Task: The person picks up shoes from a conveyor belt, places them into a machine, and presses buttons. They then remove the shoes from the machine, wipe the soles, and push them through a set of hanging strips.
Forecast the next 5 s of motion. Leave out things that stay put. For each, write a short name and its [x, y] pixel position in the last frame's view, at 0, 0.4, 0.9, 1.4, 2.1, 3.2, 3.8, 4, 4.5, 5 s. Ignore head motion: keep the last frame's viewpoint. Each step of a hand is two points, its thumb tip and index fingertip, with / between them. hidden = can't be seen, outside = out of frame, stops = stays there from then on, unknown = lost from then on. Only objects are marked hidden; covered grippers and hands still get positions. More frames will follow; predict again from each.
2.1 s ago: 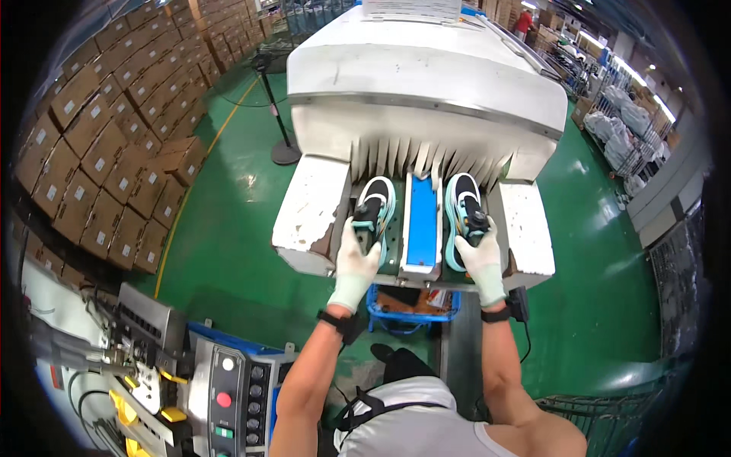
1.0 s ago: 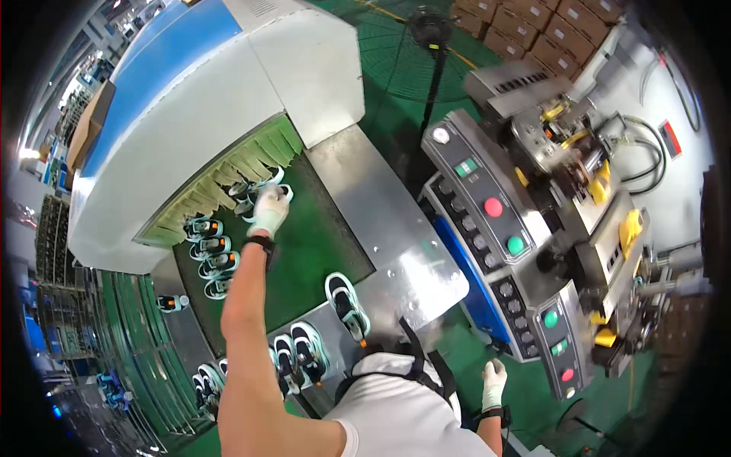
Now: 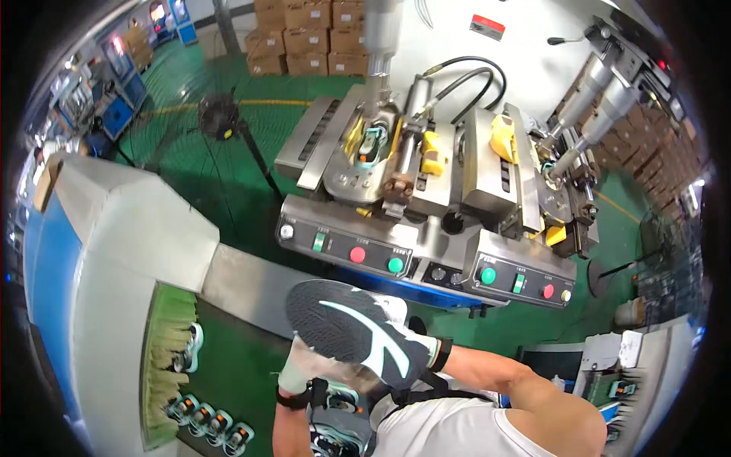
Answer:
black and mint sneaker: [354, 331] [485, 234] [510, 227] [382, 140] [362, 142] [366, 113] [366, 113] [366, 113] hidden hidden
black and mint sneaker: [371, 143] [371, 143] [363, 142] [291, 255] [312, 414] [318, 403] stops
black and mint sneaker: [238, 439] [238, 439] [238, 439] [238, 439] [238, 439] [243, 441] [429, 330] [520, 312] [595, 294] [577, 284]
left hand: [340, 352]/[335, 322] [377, 174]/[366, 146] [364, 142]/[352, 129] [282, 268]/[262, 261] [326, 406]/[312, 419] [239, 448]/[235, 448] [449, 331]/[460, 312] [504, 294]/[520, 263] [529, 254]/[527, 232] [539, 198]/[524, 180]
right hand: [386, 323]/[366, 326] [494, 278]/[467, 251] [514, 268]/[494, 251] [387, 151]/[378, 151] [357, 123]/[357, 122] [371, 366]/[364, 338] [431, 341]/[437, 323] [529, 332]/[513, 323] [599, 315]/[579, 296] [578, 306]/[563, 293]

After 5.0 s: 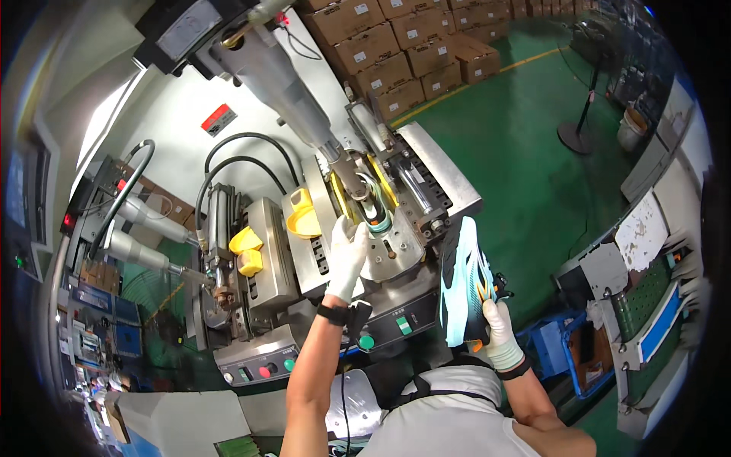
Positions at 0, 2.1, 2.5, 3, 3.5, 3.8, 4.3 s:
black and mint sneaker: hidden [340, 451] [344, 440] [406, 374] [650, 313] [665, 293] [650, 312]
black and mint sneaker: [466, 282] [387, 185] stops
black and mint sneaker: [373, 206] [373, 206] [336, 419] [427, 399] [666, 376] hidden [642, 410]
left hand: [364, 224]/[344, 216] [367, 445]/[352, 451] [368, 439]/[357, 444] [417, 399]/[408, 388] [622, 335]/[626, 301] [644, 310]/[655, 278] [506, 374]/[513, 358]
right hand: [488, 303]/[474, 286] [397, 359]/[370, 337] [367, 419]/[364, 400] [444, 392]/[448, 385] [638, 379]/[653, 379] [671, 338]/[680, 339] [470, 395]/[465, 390]

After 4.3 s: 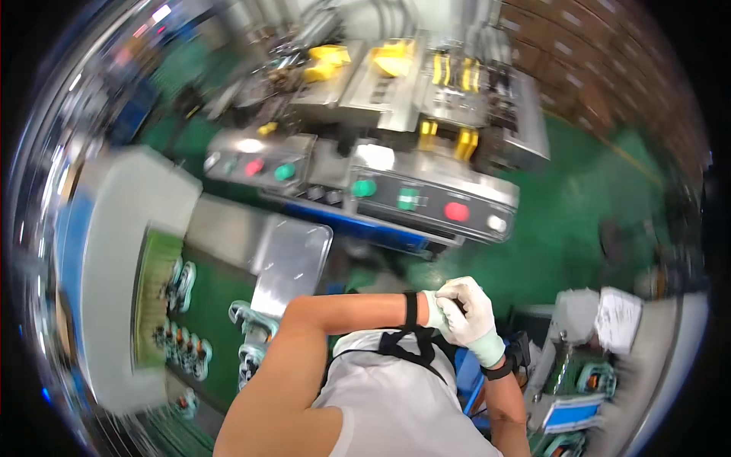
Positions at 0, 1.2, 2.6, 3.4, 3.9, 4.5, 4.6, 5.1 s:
black and mint sneaker: hidden [289, 63] [299, 97] [258, 254] [263, 279] [270, 294] stops
black and mint sneaker: [183, 286] [226, 274] [359, 154] [335, 85] [301, 76] [292, 76] stops
black and mint sneaker: [201, 359] [201, 359] [201, 359] [201, 359] [201, 359] [201, 359] [209, 365] [204, 325]
left hand: [456, 328]/[471, 320] [223, 282]/[220, 282] [304, 91]/[292, 85] [259, 277]/[247, 282] [280, 282]/[267, 292] [214, 367]/[204, 378] [214, 362]/[205, 369] [206, 327]/[205, 325]
right hand: [440, 306]/[441, 295] [317, 265]/[328, 264] [356, 161]/[370, 154] [310, 91]/[316, 90] [289, 80]/[289, 82] [329, 194]/[310, 166] [328, 209]/[314, 180] [239, 315]/[233, 289]

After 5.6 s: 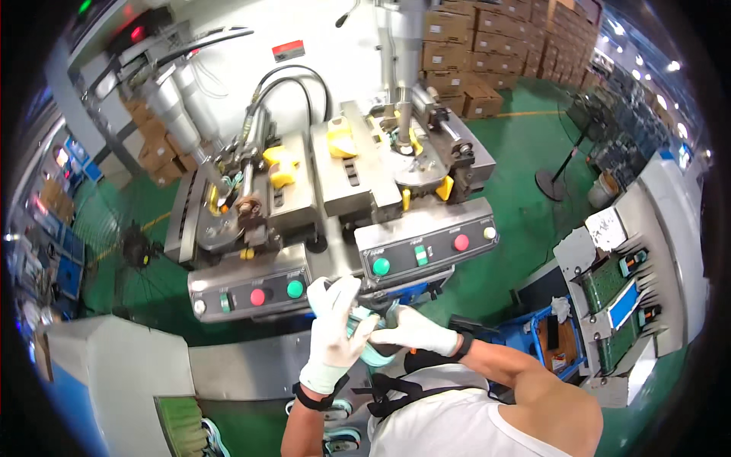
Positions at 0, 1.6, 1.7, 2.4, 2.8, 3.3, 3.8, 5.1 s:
black and mint sneaker: [331, 409] [331, 409] [331, 409] [331, 409] [314, 406] [306, 384] [513, 323] hidden
black and mint sneaker: [402, 139] [388, 215] [383, 225] [314, 379] [321, 371] [315, 368] [554, 328] hidden
black and mint sneaker: [368, 334] [423, 178] [415, 175] [402, 137] stops
left hand: [364, 318]/[354, 285] [368, 236]/[364, 227] [361, 255]/[355, 241] [341, 386]/[321, 393] [346, 398]/[324, 413] [331, 393]/[318, 397] [475, 348]/[477, 328] [255, 425]/[253, 427]
right hand: [372, 336]/[370, 316] [434, 177]/[430, 176] [422, 165]/[417, 167] [369, 201]/[373, 171] [373, 322]/[354, 297] [329, 372]/[332, 356] [542, 344]/[542, 337] [461, 324]/[460, 325]

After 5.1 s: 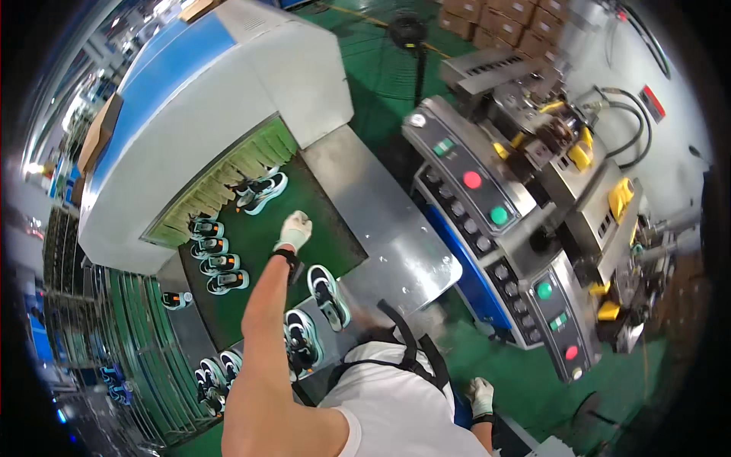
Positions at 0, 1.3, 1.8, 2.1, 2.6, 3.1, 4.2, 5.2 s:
black and mint sneaker: hidden [544, 106] [544, 106] [544, 106] [527, 121] [514, 123] [340, 290] [368, 287]
black and mint sneaker: [263, 192] [430, 255] [553, 256] [560, 254] [551, 264] [560, 250] [506, 136] [538, 115]
left hand: [309, 222]/[305, 220] [413, 230]/[418, 205] [483, 224]/[484, 209] [487, 187]/[486, 163] [511, 115]/[501, 99] [502, 109]/[498, 104] [364, 316]/[346, 314] [232, 289]/[230, 288]
right hand: [477, 378]/[474, 376] [465, 264]/[441, 253] [568, 285]/[557, 255] [577, 283]/[559, 253] [564, 287]/[553, 263] [566, 268]/[562, 253] [499, 140]/[501, 140] [460, 269]/[475, 245]

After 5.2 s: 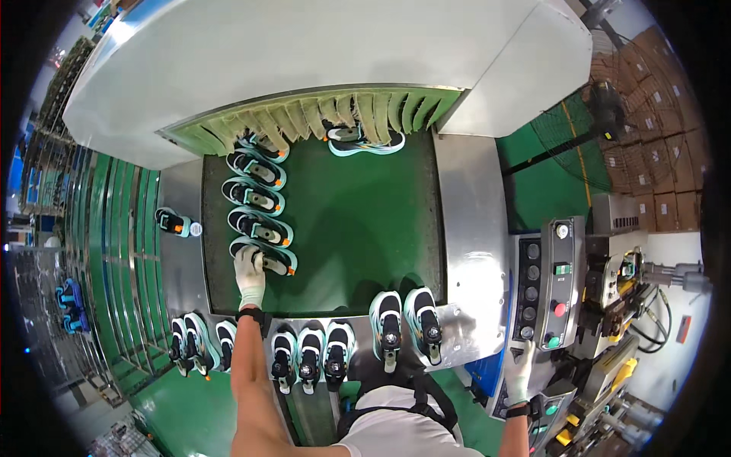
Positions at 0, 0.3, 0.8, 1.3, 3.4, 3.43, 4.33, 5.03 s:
black and mint sneaker: [424, 324] [424, 324] [424, 324] hidden hidden hidden [502, 413] outside
black and mint sneaker: [602, 410] [602, 410] [602, 410] [602, 410] hidden hidden [496, 448] outside
black and mint sneaker: [264, 256] [340, 291] [548, 414] outside [600, 407] [600, 407] [600, 407] hidden
left hand: [259, 254]/[255, 249] [334, 279]/[332, 273] [554, 375]/[547, 375] [585, 434]/[593, 430] [435, 322]/[432, 302] [437, 323]/[434, 303] [477, 418]/[491, 404] outside
right hand: [507, 353]/[528, 339] [433, 355]/[458, 330] [529, 407]/[541, 388] outside/[533, 448] [493, 364]/[514, 353] [482, 360]/[502, 346] [476, 442]/[472, 440] outside

